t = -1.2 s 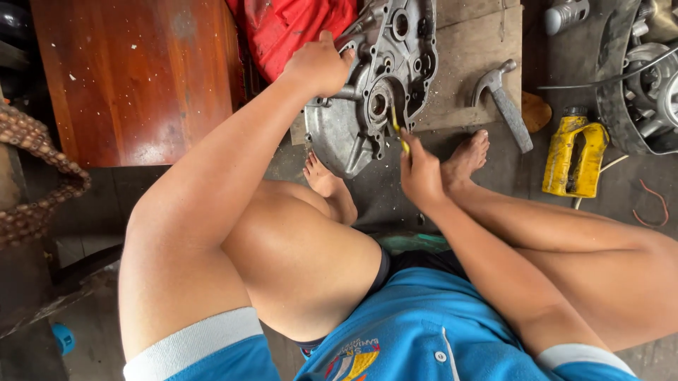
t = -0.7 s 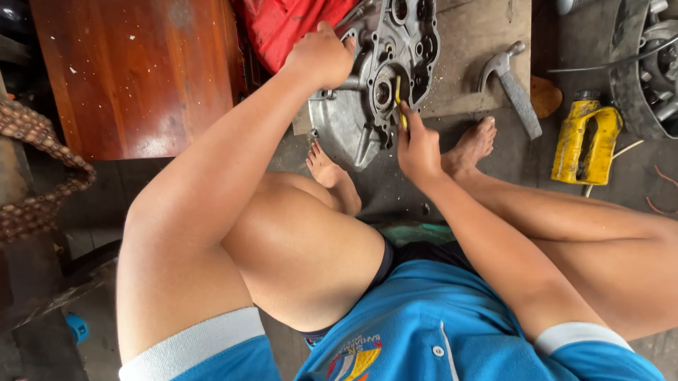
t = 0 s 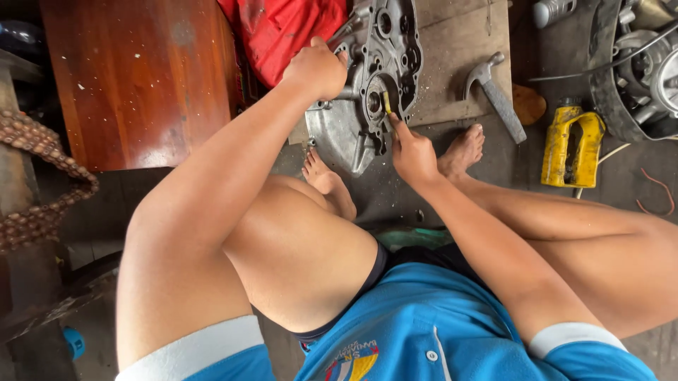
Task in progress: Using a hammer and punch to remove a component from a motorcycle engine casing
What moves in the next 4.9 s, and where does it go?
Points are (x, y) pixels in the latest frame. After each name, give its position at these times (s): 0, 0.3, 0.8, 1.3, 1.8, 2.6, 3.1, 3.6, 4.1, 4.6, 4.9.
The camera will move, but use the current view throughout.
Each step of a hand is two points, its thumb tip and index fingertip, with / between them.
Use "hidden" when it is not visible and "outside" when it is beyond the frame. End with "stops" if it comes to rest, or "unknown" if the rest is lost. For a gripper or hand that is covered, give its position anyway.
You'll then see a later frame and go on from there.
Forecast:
grey metal engine casing: (369, 83) (367, 77) (365, 82) (363, 77) (365, 81) (356, 77) (352, 83) (353, 84) (350, 79) (355, 89) (357, 86)
yellow toothbrush: (390, 114) (388, 113) (385, 119) (385, 119) (386, 116) (367, 124) (360, 123) (369, 122) (362, 118) (378, 122) (381, 119)
left hand: (342, 53)/(317, 51) (341, 46)/(312, 34) (338, 50)/(309, 41) (333, 49)/(309, 48) (337, 48)/(311, 49) (333, 51)/(306, 46) (328, 50)/(304, 46) (326, 51)/(303, 48) (324, 51)/(299, 43) (326, 52)/(302, 49) (329, 54)/(305, 54)
right hand: (396, 135)/(392, 109) (396, 132)/(390, 111) (392, 134)/(388, 110) (389, 137)/(386, 115) (386, 130)/(385, 113) (384, 146)/(380, 133) (381, 137)/(370, 125) (386, 136)/(373, 123) (379, 138)/(367, 125) (385, 139)/(381, 121) (386, 137)/(384, 121)

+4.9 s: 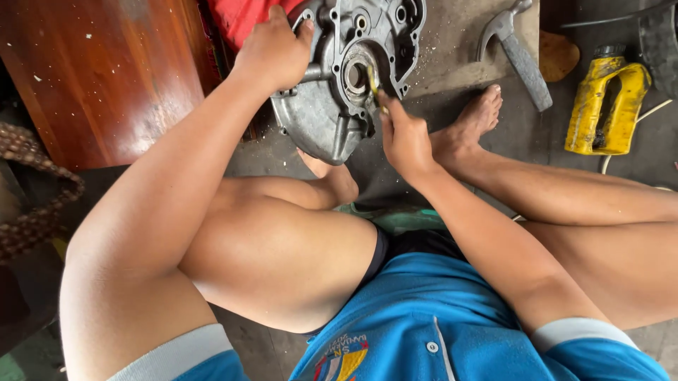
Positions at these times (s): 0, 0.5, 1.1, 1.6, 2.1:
grey metal engine casing: (347, 59) (346, 56) (345, 55) (343, 52) (371, 54)
yellow toothbrush: (378, 95) (370, 70) (354, 83) (346, 96) (412, 56)
left hand: (309, 22)/(282, 23) (308, 22)/(279, 18) (306, 24)/(277, 19) (302, 22)/(272, 11) (367, 25)/(348, 6)
right hand: (385, 116)/(381, 97) (378, 100)/(371, 78) (376, 97)/(369, 87) (363, 116)/(352, 94) (439, 104)/(421, 73)

